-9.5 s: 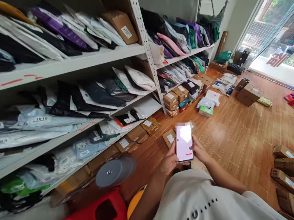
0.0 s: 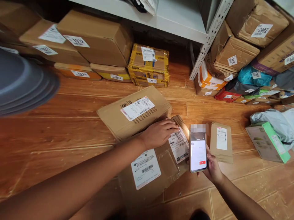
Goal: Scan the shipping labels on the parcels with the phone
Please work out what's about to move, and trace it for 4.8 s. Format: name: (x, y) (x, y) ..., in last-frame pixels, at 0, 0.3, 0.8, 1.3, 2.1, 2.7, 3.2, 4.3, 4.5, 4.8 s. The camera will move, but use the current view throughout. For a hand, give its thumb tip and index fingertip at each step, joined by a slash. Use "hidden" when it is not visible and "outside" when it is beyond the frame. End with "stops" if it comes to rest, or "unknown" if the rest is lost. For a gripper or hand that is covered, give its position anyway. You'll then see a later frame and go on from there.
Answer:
smartphone: (198, 150) (200, 150) (205, 163) (196, 146) (186, 161) (188, 180) (190, 182) (193, 193) (193, 193) (192, 182)
left hand: (172, 133)/(179, 131) (173, 133)/(178, 132) (175, 129)/(173, 118) (177, 128)/(172, 119) stops
right hand: (204, 154)/(197, 143) (206, 155)/(199, 139) (216, 171)/(205, 146) (203, 152)/(196, 137) (198, 168)/(184, 153) (201, 187)/(185, 159) (201, 195)/(186, 161) outside/(186, 176) outside/(188, 178) outside/(189, 166)

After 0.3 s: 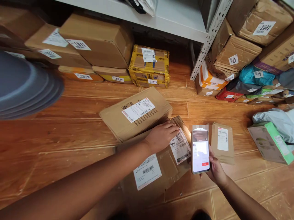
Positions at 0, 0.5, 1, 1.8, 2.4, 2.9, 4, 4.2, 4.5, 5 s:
smartphone: (200, 151) (205, 165) (197, 147) (186, 164) (188, 183) (190, 185) (193, 196) (193, 196) (192, 184) (198, 196)
left hand: (173, 134)/(179, 132) (176, 130)/(174, 119) (177, 129)/(173, 119) (178, 128)/(173, 120) (179, 129)/(173, 118) (179, 128)/(173, 119) (177, 129)/(173, 118) (177, 129)/(173, 118) (179, 128)/(174, 118) (114, 191)/(139, 167)
right hand: (206, 157)/(200, 140) (216, 173)/(206, 147) (204, 153)/(197, 138) (198, 171)/(184, 155) (200, 191)/(185, 161) (200, 199)/(186, 163) outside/(186, 179) outside/(187, 180) outside/(189, 168) outside/(194, 173)

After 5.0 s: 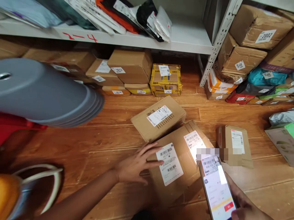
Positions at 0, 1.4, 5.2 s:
smartphone: (217, 188) (144, 151) hidden
cardboard box with two white labels: (180, 160) (206, 153) (206, 153)
printed cardboard box with one label: (159, 117) (161, 129) (159, 133)
left hand: (145, 182)/(163, 163) (151, 147)/(143, 135) unknown
right hand: (238, 218)/(212, 169) (138, 160)/(148, 145) unknown

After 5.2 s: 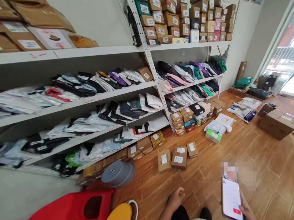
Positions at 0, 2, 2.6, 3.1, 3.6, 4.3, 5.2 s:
smartphone: (232, 196) (133, 168) (133, 167) (132, 167) (133, 165) (142, 143) (144, 138)
right hand: (238, 202)/(232, 181) (134, 174)/(139, 159) (132, 174)/(136, 158) (131, 171)/(135, 160) (129, 168)/(136, 158) (140, 142)/(144, 139) (146, 138)/(146, 134)

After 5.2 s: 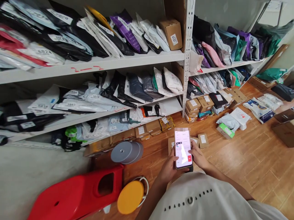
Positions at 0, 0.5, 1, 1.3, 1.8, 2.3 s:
smartphone: (183, 149) (184, 149) (185, 144) (184, 141) (167, 135) (163, 134)
left hand: (179, 158)/(176, 141) (180, 158)/(178, 141) (181, 157)/(181, 138) (179, 147)/(180, 137) (152, 132)/(158, 134) (141, 122)/(142, 116)
right hand: (188, 152)/(185, 143) (189, 156)/(186, 141) (189, 146)/(187, 138) (185, 149)/(184, 134) (171, 133)/(168, 130) (164, 134)/(167, 132)

